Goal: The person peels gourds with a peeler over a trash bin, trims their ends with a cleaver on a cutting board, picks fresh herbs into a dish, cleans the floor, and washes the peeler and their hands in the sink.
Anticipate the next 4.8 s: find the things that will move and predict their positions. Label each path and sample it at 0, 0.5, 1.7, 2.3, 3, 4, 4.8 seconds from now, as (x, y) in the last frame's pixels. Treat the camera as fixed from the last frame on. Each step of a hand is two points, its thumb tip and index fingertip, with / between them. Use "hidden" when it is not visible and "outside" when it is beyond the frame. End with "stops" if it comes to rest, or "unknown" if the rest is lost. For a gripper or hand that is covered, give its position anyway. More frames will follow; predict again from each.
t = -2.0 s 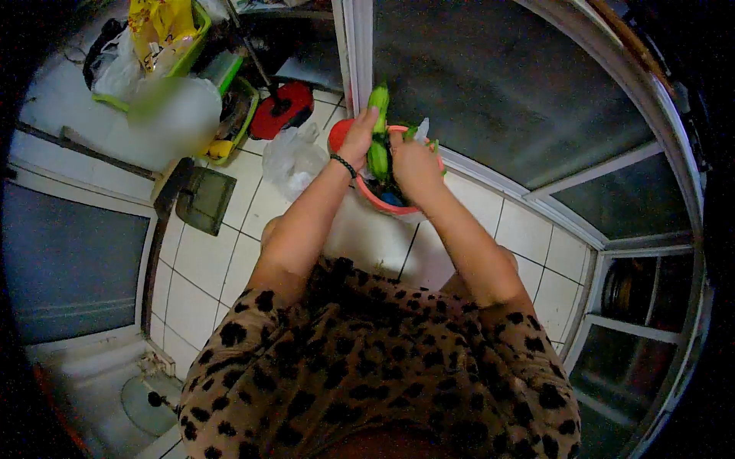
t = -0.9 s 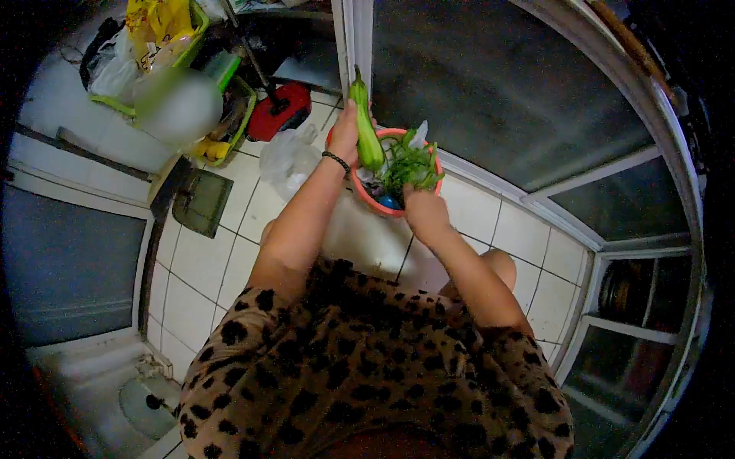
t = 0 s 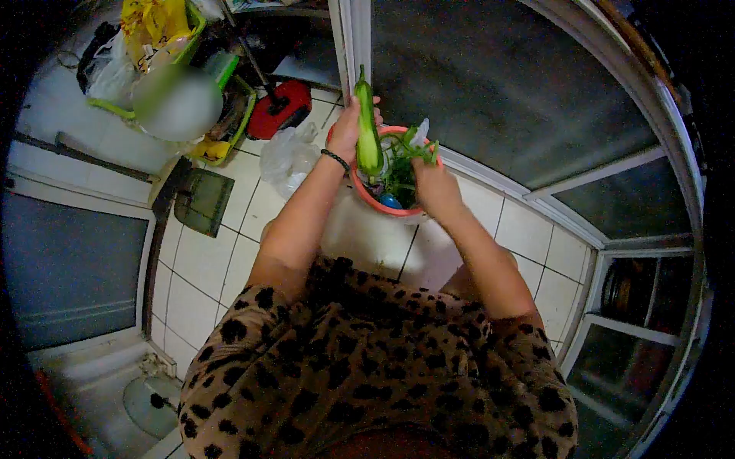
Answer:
long green gourd: (366, 126) (374, 147) (372, 138) (361, 136) (362, 131) (368, 134) (375, 161)
dark vegetable peeler: (389, 101) (384, 107) (395, 100) hidden hidden (403, 133) (383, 166)
left hand: (357, 96)/(375, 102) (369, 108)/(381, 105) (364, 111)/(382, 118) (345, 105)/(365, 113) (342, 104)/(360, 108) (347, 102)/(374, 112) (370, 141)/(378, 127)
right hand: (422, 177)/(420, 170) (399, 125)/(401, 116) (406, 120)/(407, 102) (418, 181)/(415, 172) (409, 197)/(406, 189) (422, 147)/(419, 136) (392, 172)/(396, 157)

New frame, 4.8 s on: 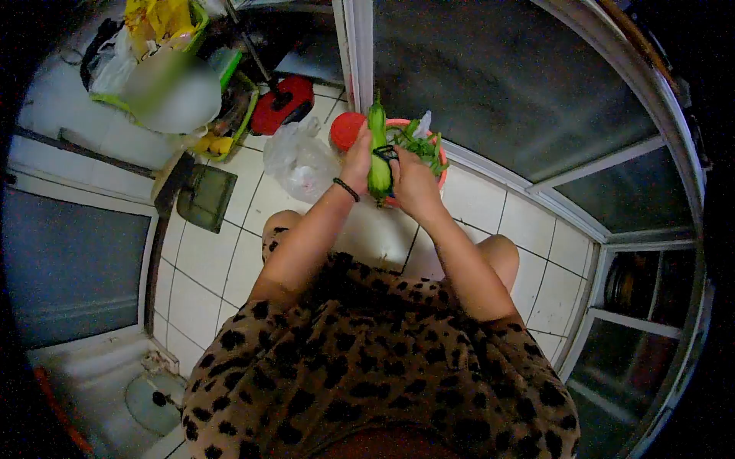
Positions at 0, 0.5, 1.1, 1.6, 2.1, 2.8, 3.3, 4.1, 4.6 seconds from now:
long green gourd: (378, 150) (385, 180) (385, 190) (381, 185) (383, 191) (390, 167) (374, 148) (362, 128) (376, 120)
dark vegetable peeler: (386, 154) (390, 153) (399, 141) (396, 175) (399, 164) (410, 146) (418, 147) (417, 149) (409, 140)
left hand: (372, 131)/(381, 117) (380, 155)/(380, 135) (382, 167)/(390, 165) (379, 162)/(391, 165) (394, 178)/(386, 164) (386, 178)/(376, 170) (367, 126)/(379, 129) (360, 108)/(349, 111) (379, 104)/(382, 109)
right hand: (394, 160)/(398, 145) (397, 159)/(400, 151) (407, 141)/(404, 147) (404, 174)/(408, 173) (406, 167)/(407, 165) (413, 150)/(418, 155) (424, 153)/(430, 146) (420, 167)/(422, 152) (420, 152)/(419, 136)

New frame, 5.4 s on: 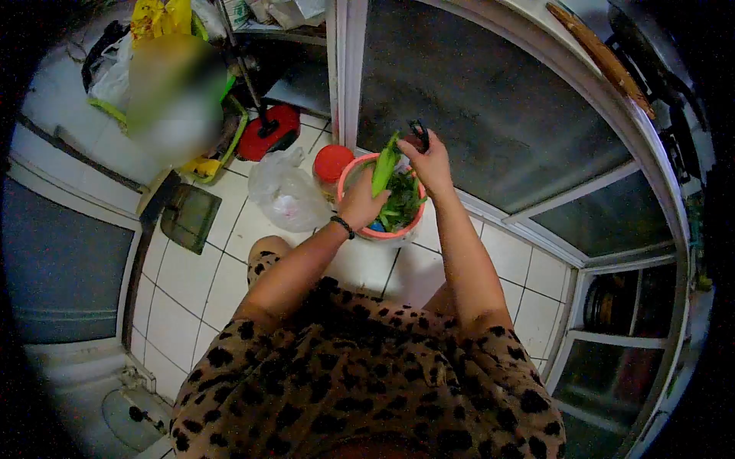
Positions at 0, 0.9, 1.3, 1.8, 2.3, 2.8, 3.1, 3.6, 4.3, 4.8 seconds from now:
long green gourd: (382, 174) (371, 194) (349, 195) (321, 187) (320, 180) (358, 203) (358, 208) (357, 198) (547, 272) hidden
dark vegetable peeler: (418, 135) (412, 152) (410, 158) (385, 175) (406, 179) (406, 164) (403, 172) (420, 185) (562, 312) (583, 296)
left hand: (387, 189)/(376, 168) (363, 201)/(362, 197) (348, 198)/(348, 193) (326, 187)/(325, 183) (326, 181)/(324, 178) (355, 215)/(350, 204) (372, 214)/(368, 208) (368, 190)/(371, 192) (386, 131)/(398, 132) (282, 196)/(275, 196)
right hand: (406, 142)/(413, 135) (398, 186)/(401, 179) (406, 159)/(402, 155) (382, 180)/(390, 157) (398, 193)/(407, 176) (397, 167)/(398, 158) (400, 176)/(404, 165) (408, 195)/(412, 179) (564, 302)/(553, 283) (669, 343)/(673, 352)

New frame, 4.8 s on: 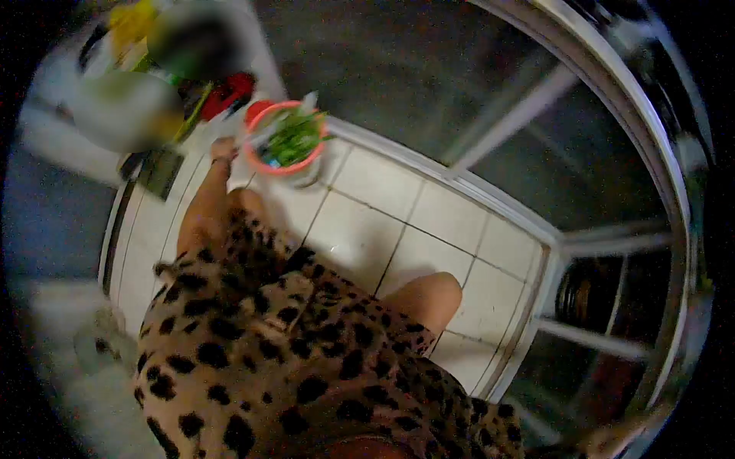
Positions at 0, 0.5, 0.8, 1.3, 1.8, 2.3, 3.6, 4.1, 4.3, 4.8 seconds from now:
dark vegetable peeler: (496, 243) (531, 233) (551, 226) (351, 134) (351, 142) (360, 149) (379, 170) (390, 190) (403, 223) hidden
left hand: (238, 137)/(234, 138) (282, 125)/(273, 110) (316, 146)/(324, 124) (295, 144)/(301, 122) (283, 109)/(287, 105) (258, 108)/(255, 108) (286, 104)/(285, 87) (285, 102)/(282, 97) (267, 102)/(268, 92) (324, 111)/(314, 114)

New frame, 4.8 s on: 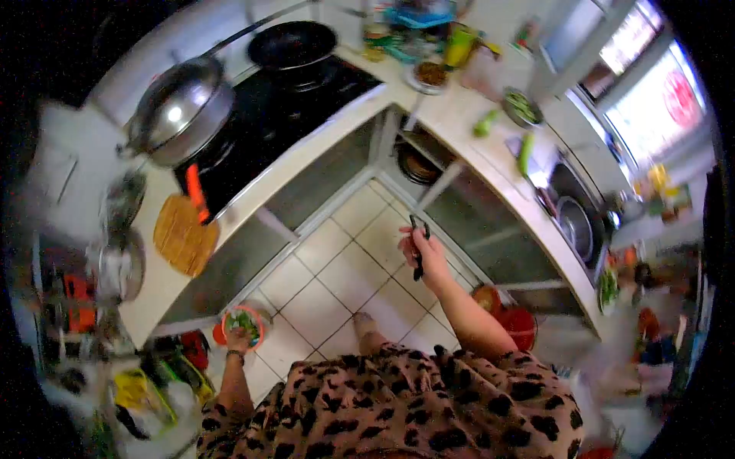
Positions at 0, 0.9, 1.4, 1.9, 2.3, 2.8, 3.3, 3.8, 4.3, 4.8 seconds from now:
long green gourd: (526, 154) (526, 154) (531, 148) (529, 139) (508, 144) (507, 151) (505, 151) (499, 127) (484, 156) (486, 142)
dark vegetable peeler: (418, 243) (547, 224) (567, 234) (551, 236) stops
cleaver with a wooden handle: (540, 172) (540, 172) (540, 172) (538, 164) (527, 161) (545, 154) (537, 157) (537, 156) (531, 155) (523, 160)
left hand: (246, 325)/(244, 326) (499, 147)/(495, 154) (528, 162)/(522, 151) (524, 148)/(523, 135) (497, 152)/(497, 136) (497, 157)/(504, 143) (503, 158)/(510, 146) (504, 128)/(498, 123) (482, 152)/(478, 156) (482, 137)/(480, 141)
right hand: (413, 232)/(406, 231) (552, 214)/(561, 211) (571, 229)/(577, 228) (546, 183)/(550, 177) (538, 193)/(538, 177) (552, 180)/(553, 174) (549, 184)/(548, 177) (543, 180)/(543, 176) (544, 182)/(543, 177) (535, 184)/(534, 180)

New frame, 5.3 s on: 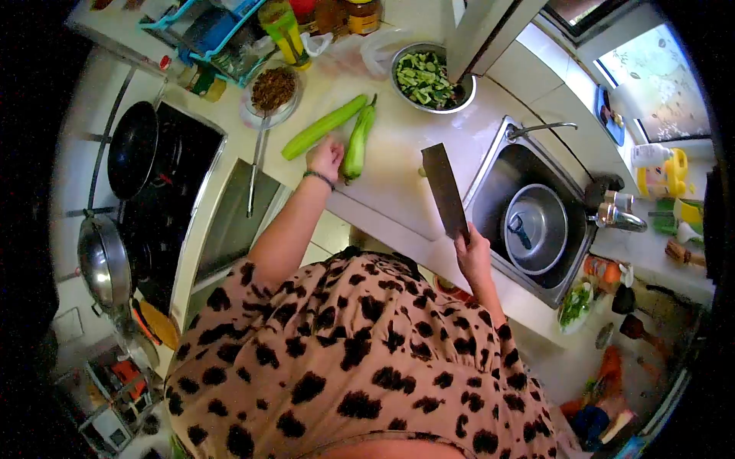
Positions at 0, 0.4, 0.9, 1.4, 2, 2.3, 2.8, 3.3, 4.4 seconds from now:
short green gourd: (358, 141) (377, 149) (392, 183) (380, 183) (383, 179) (381, 182) (366, 157) (356, 135) (356, 135)
cleaver with a wooden handle: (444, 192) (446, 185) (430, 186) (437, 186) (434, 181) (426, 181) (418, 179) (441, 207) (429, 179)
gourd end trimmings: (421, 172) (421, 172) (421, 172) (421, 172) (421, 172) (421, 172) (421, 172) (421, 172) (429, 152)
left hand: (329, 132)/(332, 136) (370, 165)/(362, 145) (382, 199)/(389, 173) (385, 184)/(386, 181) (381, 174)/(375, 156) (390, 194)/(387, 177) (376, 168)/(370, 153) (420, 202)/(433, 193) (433, 149)/(431, 130)
right hand: (461, 234)/(464, 223) (459, 227)/(463, 215) (455, 233)/(454, 220) (456, 227)/(457, 217) (452, 230)/(453, 217) (448, 232)/(450, 220) (439, 226)/(439, 216) (460, 228)/(457, 212) (418, 213)/(420, 220)

